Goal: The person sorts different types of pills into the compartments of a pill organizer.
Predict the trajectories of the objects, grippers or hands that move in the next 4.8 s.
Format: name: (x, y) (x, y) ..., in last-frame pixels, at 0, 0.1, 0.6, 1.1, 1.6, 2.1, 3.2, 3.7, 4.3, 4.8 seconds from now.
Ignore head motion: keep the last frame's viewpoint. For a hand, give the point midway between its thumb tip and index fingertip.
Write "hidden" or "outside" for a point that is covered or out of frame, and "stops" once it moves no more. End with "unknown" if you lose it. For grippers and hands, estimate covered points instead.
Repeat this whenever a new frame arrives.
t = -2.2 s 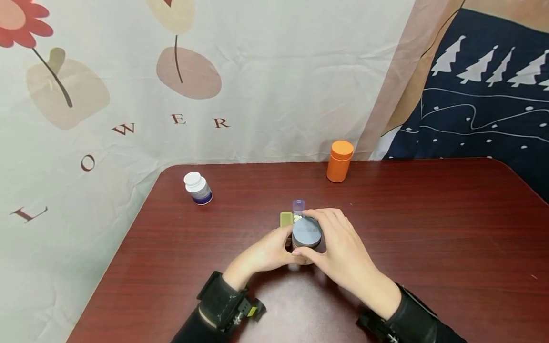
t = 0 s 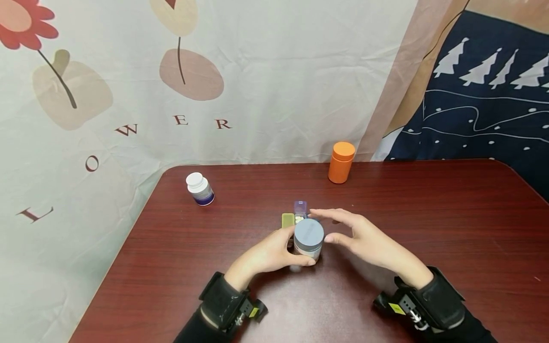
pill bottle with gray lid: (308, 241) (308, 241) (308, 241) (308, 240) (308, 239) (308, 240) (340, 201) (320, 167) (295, 161) (294, 164)
left hand: (316, 249) (315, 249) (316, 250) (316, 250) (315, 249) (315, 243) (303, 234) stops
right hand: (317, 227) (318, 227) (313, 233) (303, 233) (303, 233) (304, 234) (338, 189) (317, 154) (294, 149) (294, 153)

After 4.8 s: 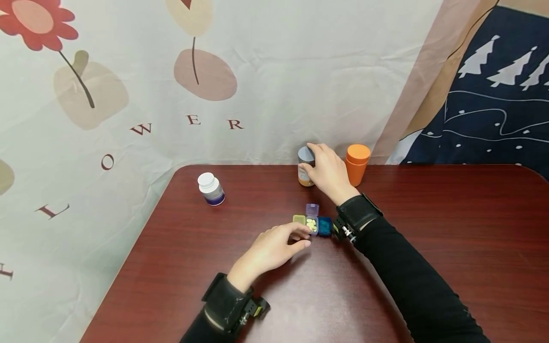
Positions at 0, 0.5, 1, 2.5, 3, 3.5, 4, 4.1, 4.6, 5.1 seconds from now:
left hand: (315, 239) (316, 239) (299, 228) (303, 228) (303, 227) (301, 227) (300, 227) (299, 227) stops
right hand: (306, 154) (306, 154) (317, 160) (313, 239) (311, 244) (314, 242) (303, 228) stops

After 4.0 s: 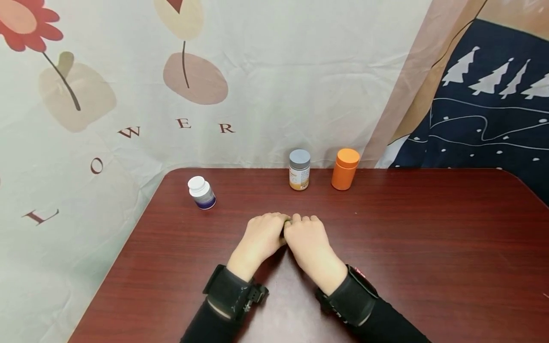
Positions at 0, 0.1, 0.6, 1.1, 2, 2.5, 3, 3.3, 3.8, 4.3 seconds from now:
left hand: (291, 230) (290, 231) (285, 233) (286, 232) (291, 226) (289, 221) (287, 221) (287, 221) (287, 220) (256, 193)
right hand: (294, 232) (293, 230) (293, 230) (294, 231) (292, 217) (291, 206) (290, 208) (291, 212) (309, 228) (307, 233)

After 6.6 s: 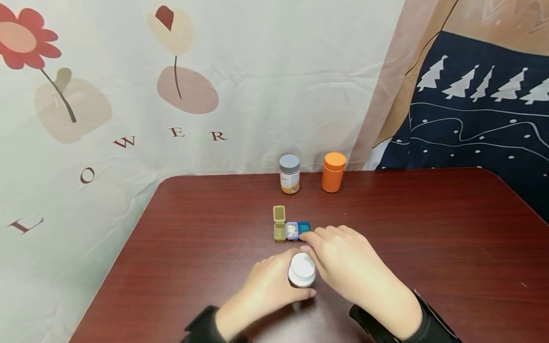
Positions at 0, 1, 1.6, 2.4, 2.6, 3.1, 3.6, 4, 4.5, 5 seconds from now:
white pill bottle with blue band: (301, 274) (302, 266) stops
white bottle cap: (302, 267) (303, 255) (299, 253) (296, 257) (297, 258) (298, 252) stops
left hand: (311, 275) (316, 265) (309, 264) (309, 262) (309, 263) (308, 265) stops
right hand: (304, 247) (299, 262) (295, 258) (299, 256) (301, 258) (296, 258) (297, 259) (300, 258) stops

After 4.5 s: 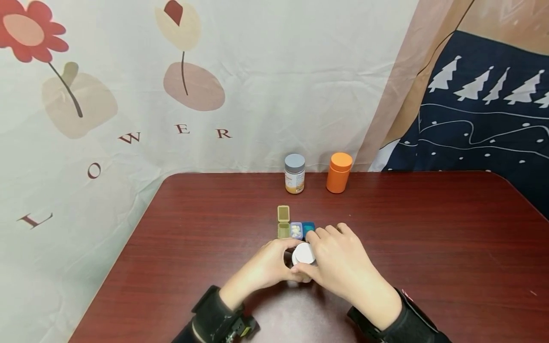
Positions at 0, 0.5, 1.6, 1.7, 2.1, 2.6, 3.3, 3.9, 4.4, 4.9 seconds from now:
white pill bottle with blue band: (303, 263) (303, 265) (305, 262) (306, 262) (305, 261) (305, 261) (305, 261) (305, 263) (305, 262) (308, 252)
white bottle cap: (304, 253) (303, 255) (339, 262) (342, 264) (354, 262) (360, 263) (361, 263) (364, 260) stops
left hand: (311, 267) (311, 269) (312, 267) (313, 267) (312, 268) (313, 268) (312, 265) (283, 244) (278, 225) (285, 228)
right hand: (306, 260) (306, 259) (339, 268) (343, 268) (358, 269) (366, 271) (368, 273) (329, 266) (303, 267) (306, 256)

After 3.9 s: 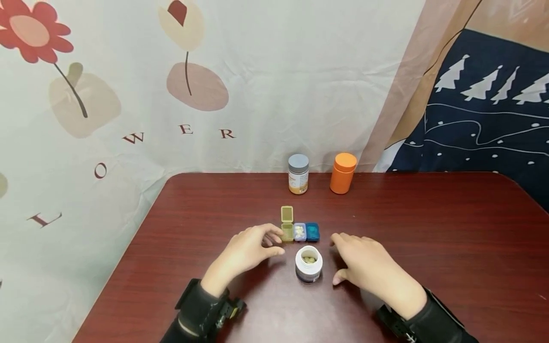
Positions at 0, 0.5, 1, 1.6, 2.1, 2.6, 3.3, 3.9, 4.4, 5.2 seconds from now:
white pill bottle with blue band: (309, 264) (309, 263) (312, 253) (308, 225) (302, 221) (301, 221) (297, 221) (296, 223) (298, 221) (302, 217)
left hand: (286, 244) (281, 226) (288, 228) stops
right hand: (333, 267) (306, 269) (309, 257) (312, 225) (308, 221) (306, 218) (301, 215) (301, 218) (304, 216) (309, 218)

